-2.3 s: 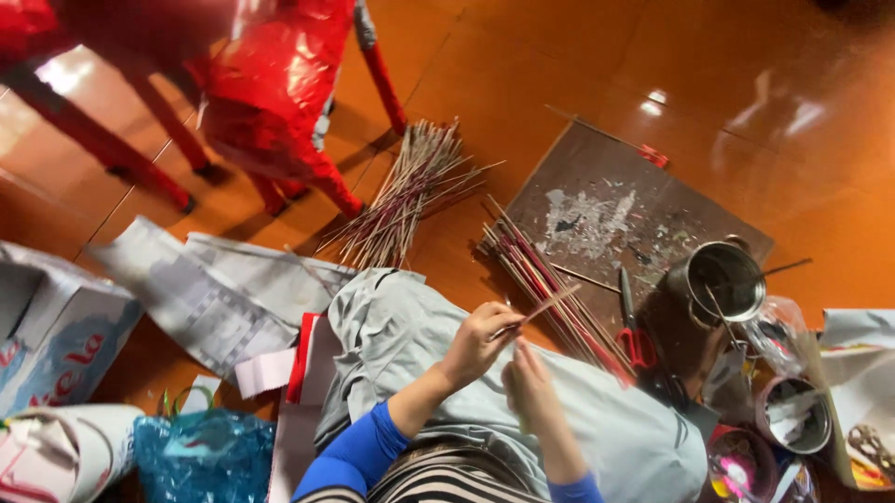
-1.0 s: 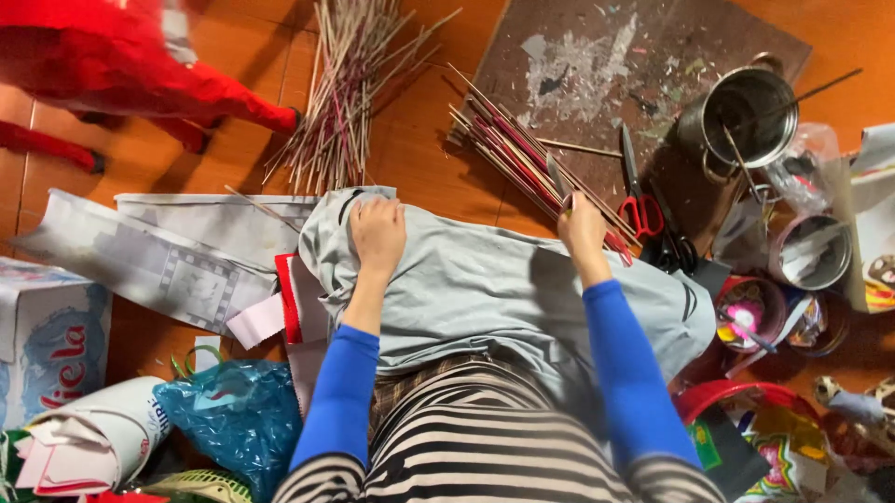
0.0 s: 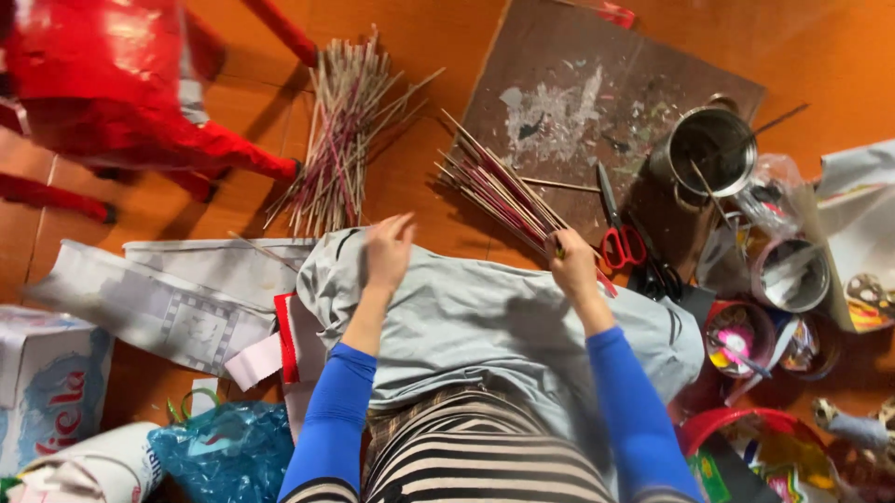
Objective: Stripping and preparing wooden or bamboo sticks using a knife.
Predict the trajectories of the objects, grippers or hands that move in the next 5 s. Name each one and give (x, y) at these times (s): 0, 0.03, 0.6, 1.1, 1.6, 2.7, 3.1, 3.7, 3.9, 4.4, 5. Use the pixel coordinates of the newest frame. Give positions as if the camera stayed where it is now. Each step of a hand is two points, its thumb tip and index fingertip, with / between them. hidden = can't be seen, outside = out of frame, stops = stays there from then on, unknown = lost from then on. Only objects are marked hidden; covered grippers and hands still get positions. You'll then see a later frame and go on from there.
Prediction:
knife with green handle: (557, 247) (551, 250) (654, 269) (488, 280) (485, 280) (477, 271) (476, 269) (477, 269) (486, 279) (495, 287) (500, 288)
red bamboo stick: hidden hidden (438, 236) (460, 254) (462, 252) (464, 252) (461, 242) (464, 246) (475, 249) (486, 257) (489, 258)
left hand: (412, 226)/(409, 216) (416, 221)/(413, 208) (445, 231)/(446, 218) (467, 253)/(462, 256) (468, 254)/(466, 250) (464, 251)/(473, 247) (464, 247)/(472, 242) (462, 245)/(470, 248) (473, 251)/(477, 254) (477, 258)/(483, 263) (475, 260)/(485, 264)
right hand: (550, 240)/(551, 236) (542, 243)/(544, 239) (683, 240)/(662, 237) (496, 273)/(471, 255) (491, 276)/(473, 246) (482, 267)/(467, 240) (478, 259)/(456, 239) (478, 260)/(459, 243) (491, 271)/(464, 244) (506, 282)/(476, 248) (506, 280)/(475, 257)

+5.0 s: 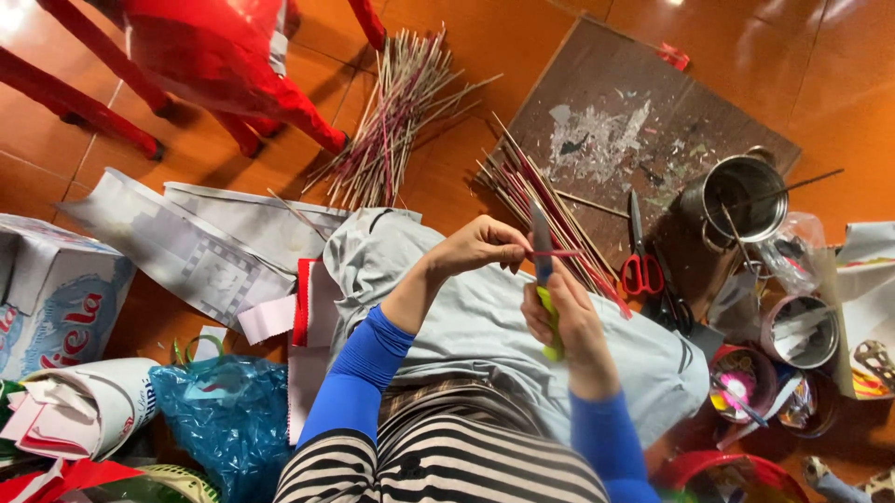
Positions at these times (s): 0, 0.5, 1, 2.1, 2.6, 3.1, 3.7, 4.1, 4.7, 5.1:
knife with green handle: (545, 279) (549, 285) (545, 280) (557, 289) (556, 297) (571, 296) (556, 289) (544, 284) (547, 289) (536, 290)
red bamboo stick: (534, 253) (537, 255) (547, 259) (542, 267) (538, 262) (540, 263) (559, 273) (572, 269) (584, 275) (582, 275)
left hand: (522, 251)/(528, 258) (528, 254)/(532, 261) (535, 257)/(542, 262) (528, 266)/(529, 269) (521, 263)/(525, 266) (521, 261)/(524, 262) (530, 269)/(527, 273) (534, 267)/(535, 268) (523, 276)/(526, 280) (521, 280)/(526, 278)
right hand: (555, 272)/(525, 247) (564, 278)/(538, 242) (553, 277)/(528, 259) (575, 295)/(540, 256) (573, 292)/(540, 267) (590, 297)/(549, 263) (576, 289)/(536, 276) (564, 281)/(530, 271) (569, 286)/(532, 269) (556, 288)/(522, 271)

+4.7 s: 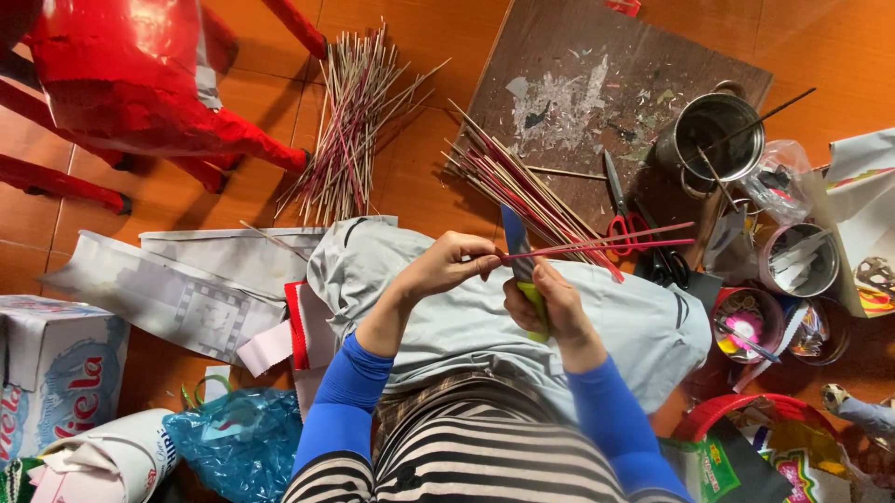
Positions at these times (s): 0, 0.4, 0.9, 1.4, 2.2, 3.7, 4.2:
knife with green handle: (523, 272) (513, 275) (512, 275) (523, 276) (520, 265) (537, 268) (589, 214)
red bamboo stick: (559, 250) (557, 251) (561, 251) (624, 248) (657, 216) hidden hidden
left hand: (499, 264)/(503, 266) (498, 268)/(502, 265) (496, 265)/(504, 263) (498, 267)/(504, 271) (494, 255)/(497, 266) (336, 159)/(334, 143) (379, 217)/(372, 206)
right hand: (544, 266)/(506, 255) (533, 270)/(497, 259) (527, 268)/(495, 268) (540, 270)/(500, 265) (541, 256)/(502, 238) (528, 239)/(526, 227) (591, 208)/(586, 205)

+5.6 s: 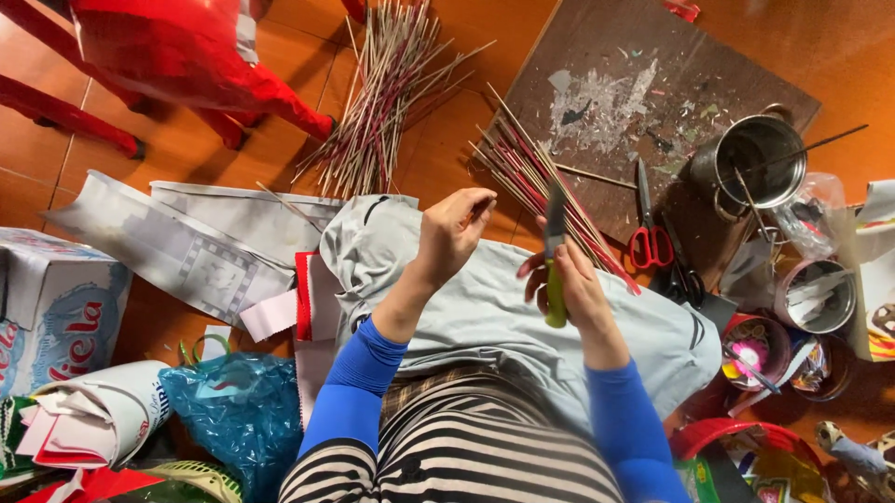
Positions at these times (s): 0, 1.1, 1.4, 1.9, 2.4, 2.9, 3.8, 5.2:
knife with green handle: (554, 256) (533, 260) (532, 259) (540, 268) (544, 274) (553, 269) (543, 267) (525, 271)
plain bamboo stick: (478, 212) (506, 230) (510, 223) (516, 234) (519, 242) (529, 235) (512, 227) (491, 224)
left hand: (492, 205)/(489, 194) (511, 227)/(514, 217) (511, 223)/(520, 221) (520, 232)/(527, 240) (523, 243)/(526, 252) (531, 238)/(535, 245) (501, 227)/(510, 212) (475, 219)/(477, 190)
right hand: (560, 245)/(540, 220) (544, 252)/(522, 225) (540, 255)/(526, 225) (545, 261)/(529, 228) (549, 264)/(530, 254) (560, 256)/(541, 237) (549, 263)/(538, 223) (530, 271)/(526, 231)

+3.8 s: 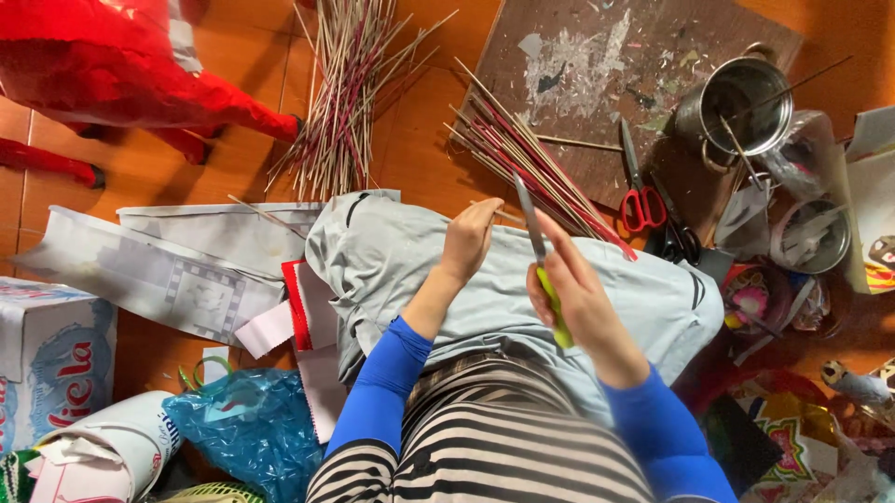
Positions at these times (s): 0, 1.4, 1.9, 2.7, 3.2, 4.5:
knife with green handle: (541, 260) (523, 266) (537, 242) (546, 317) (532, 314) (539, 296)
plain bamboo stick: (503, 215) (481, 216) (484, 212) (429, 274) (424, 282) (483, 289)
left hand: (491, 217)/(499, 201) (464, 213)/(463, 183) (437, 213)/(437, 191) (512, 303)/(523, 293) (516, 310)/(523, 303) (499, 295)/(503, 287)
right hand: (548, 255)/(531, 213) (529, 266)/(519, 223) (545, 233)/(534, 191) (565, 319)/(518, 296) (551, 315)/(512, 289) (562, 298)/(518, 276)

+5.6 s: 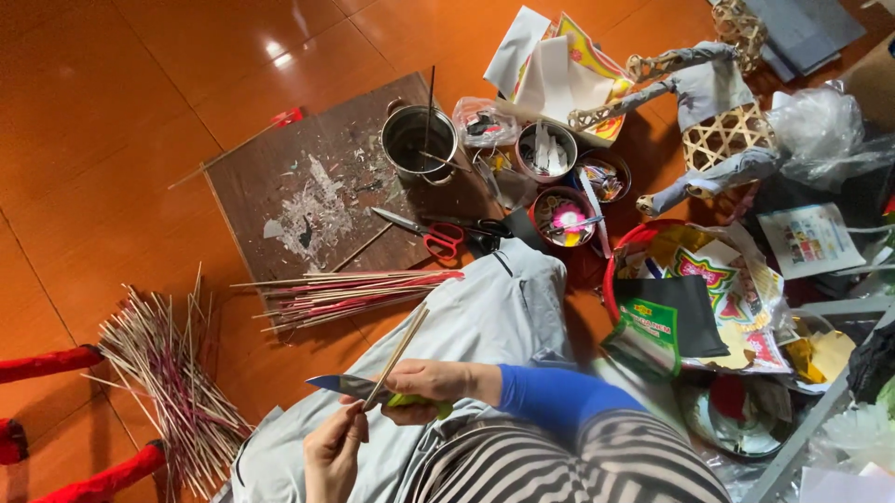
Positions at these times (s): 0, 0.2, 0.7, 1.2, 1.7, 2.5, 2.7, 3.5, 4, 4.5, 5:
knife with green handle: (380, 395) (378, 403) (374, 401) (376, 398) (379, 401) (317, 375) (328, 366) (360, 370) (380, 372) (383, 367) (384, 376)
plain bamboo stick: (380, 386) (382, 386) (381, 383) (380, 380) (395, 363) (317, 401) (326, 403) (284, 411) (276, 401) (300, 361) (291, 375)
left hand: (362, 417)/(365, 408) (366, 415)/(369, 417) (354, 425)/(360, 410) (358, 416)/(365, 411) (366, 415)/(367, 411) (338, 378)/(327, 367) (338, 377)/(332, 369) (261, 439)/(266, 437) (278, 400)/(287, 392) (246, 420)/(247, 406) (211, 385)/(201, 379)
right hand: (385, 378)/(347, 405) (383, 385)/(349, 415) (379, 386)/(343, 413) (380, 381)/(342, 404) (380, 381)/(343, 407) (347, 398)/(328, 356) (354, 383)/(336, 335) (400, 301)/(390, 270) (379, 404)/(372, 403) (374, 392)/(372, 394) (374, 402)/(375, 403)

